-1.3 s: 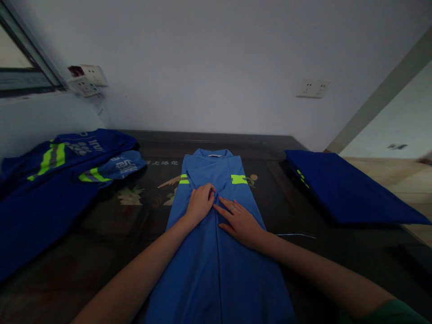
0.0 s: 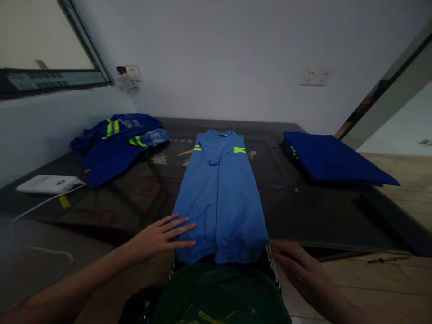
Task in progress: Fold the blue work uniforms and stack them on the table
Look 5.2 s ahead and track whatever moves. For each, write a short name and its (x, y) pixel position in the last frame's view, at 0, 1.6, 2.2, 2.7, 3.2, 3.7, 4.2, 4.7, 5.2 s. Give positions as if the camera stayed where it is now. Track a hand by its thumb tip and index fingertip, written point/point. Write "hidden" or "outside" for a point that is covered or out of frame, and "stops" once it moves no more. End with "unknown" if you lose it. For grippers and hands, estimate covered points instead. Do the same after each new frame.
light blue work shirt with reflective stripes: (220, 191) (230, 222) (226, 183) (225, 190) (224, 192) (225, 192) (226, 193) (226, 183) (226, 181)
left hand: (175, 238)/(195, 241) (166, 310)/(198, 297) (209, 146)/(207, 146) (199, 150)/(199, 151) (198, 153)/(194, 154) (222, 159)/(223, 152) (213, 158)/(211, 151) (189, 169)/(186, 159) (188, 196)/(187, 186)

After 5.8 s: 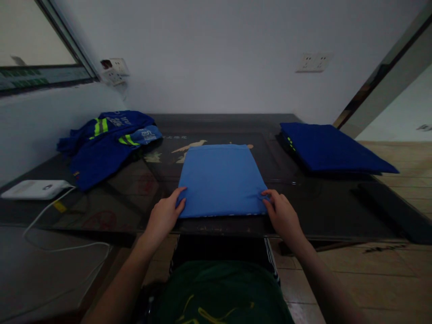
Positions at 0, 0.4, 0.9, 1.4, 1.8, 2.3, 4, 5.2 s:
light blue work shirt with reflective stripes: (220, 179) (222, 178) (221, 177) (220, 180) (220, 178) (220, 178) (221, 181) (297, 139)
left hand: (184, 199)/(185, 189) (203, 186)/(206, 175) (211, 187)/(211, 174) (203, 186)/(200, 175) (220, 209)/(220, 185) (218, 216)/(218, 186) (195, 152)/(194, 152) (267, 101)/(268, 94)
right hand: (265, 201)/(262, 195) (252, 189)/(246, 178) (220, 197)/(223, 179) (248, 192)/(254, 178) (227, 207)/(230, 185) unknown

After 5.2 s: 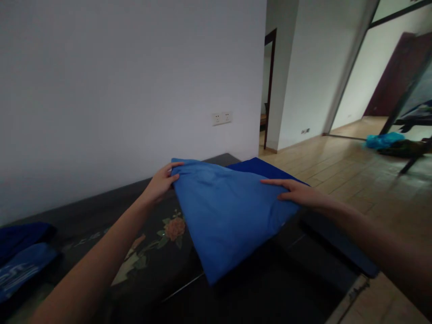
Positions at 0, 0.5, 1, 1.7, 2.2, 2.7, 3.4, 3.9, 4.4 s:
light blue work shirt with reflective stripes: (228, 209) (269, 185) (266, 186) (267, 187) (265, 187) (263, 190) (261, 186) (259, 183) (259, 183)
left hand: (184, 176)/(185, 165) (230, 164)/(225, 156) (233, 169)/(231, 160) (243, 186)/(231, 172) (244, 191)/(239, 177) (243, 189)/(240, 179) (243, 189)/(238, 181) (211, 203)/(215, 197) outside
right hand: (277, 198)/(260, 182) (309, 168)/(305, 159) (302, 178)/(300, 170) (280, 166)/(282, 166) (263, 160)/(264, 160) (259, 161)/(258, 159) (276, 179)/(273, 174) (253, 201)/(250, 194) outside

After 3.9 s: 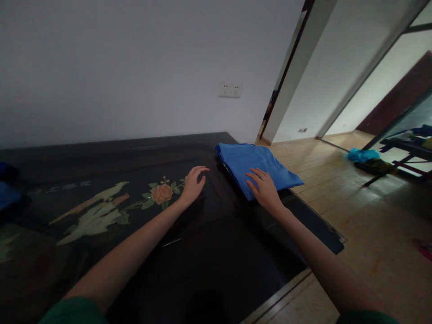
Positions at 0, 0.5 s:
left hand: (204, 176)/(209, 171) outside
right hand: (247, 182)/(244, 175) (173, 288)/(175, 297)

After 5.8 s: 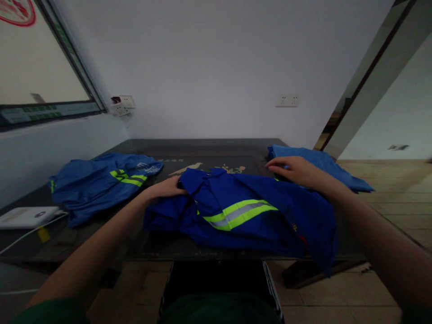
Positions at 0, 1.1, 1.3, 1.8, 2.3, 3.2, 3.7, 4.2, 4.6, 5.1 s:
dark blue work shirt with reflective stripe: (243, 212) (215, 209) (216, 215) (221, 214) (220, 214) (205, 234) hidden hidden hidden hidden
left hand: (192, 193)/(193, 178) (116, 182)/(115, 178) (141, 194)/(146, 184) (191, 196)/(197, 191) (176, 165)/(178, 167) (140, 143)/(148, 151) unknown
right hand: (269, 169)/(265, 168) (293, 176)/(288, 180) (283, 190)/(274, 188) (267, 187)/(263, 186) (281, 175)/(278, 175) (313, 156)/(303, 149) unknown

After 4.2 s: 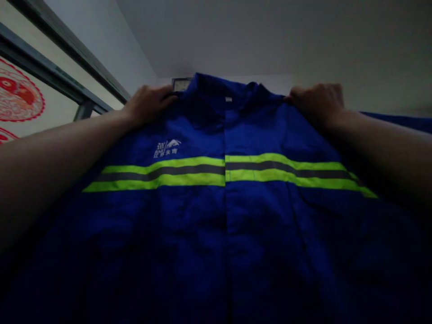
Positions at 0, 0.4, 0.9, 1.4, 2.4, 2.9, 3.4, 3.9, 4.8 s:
dark blue work shirt with reflective stripe: (226, 212) (228, 215) (222, 218) (218, 215) (239, 284) (240, 277) (239, 276) (238, 279) (239, 281)
left hand: (176, 95)/(168, 97) (165, 89)/(162, 93) (163, 73)/(151, 84) (186, 125)/(182, 128) (222, 202)/(220, 193) (224, 203)/(220, 193) (222, 200)/(219, 193) (221, 194)/(221, 197) (217, 192)/(216, 199)

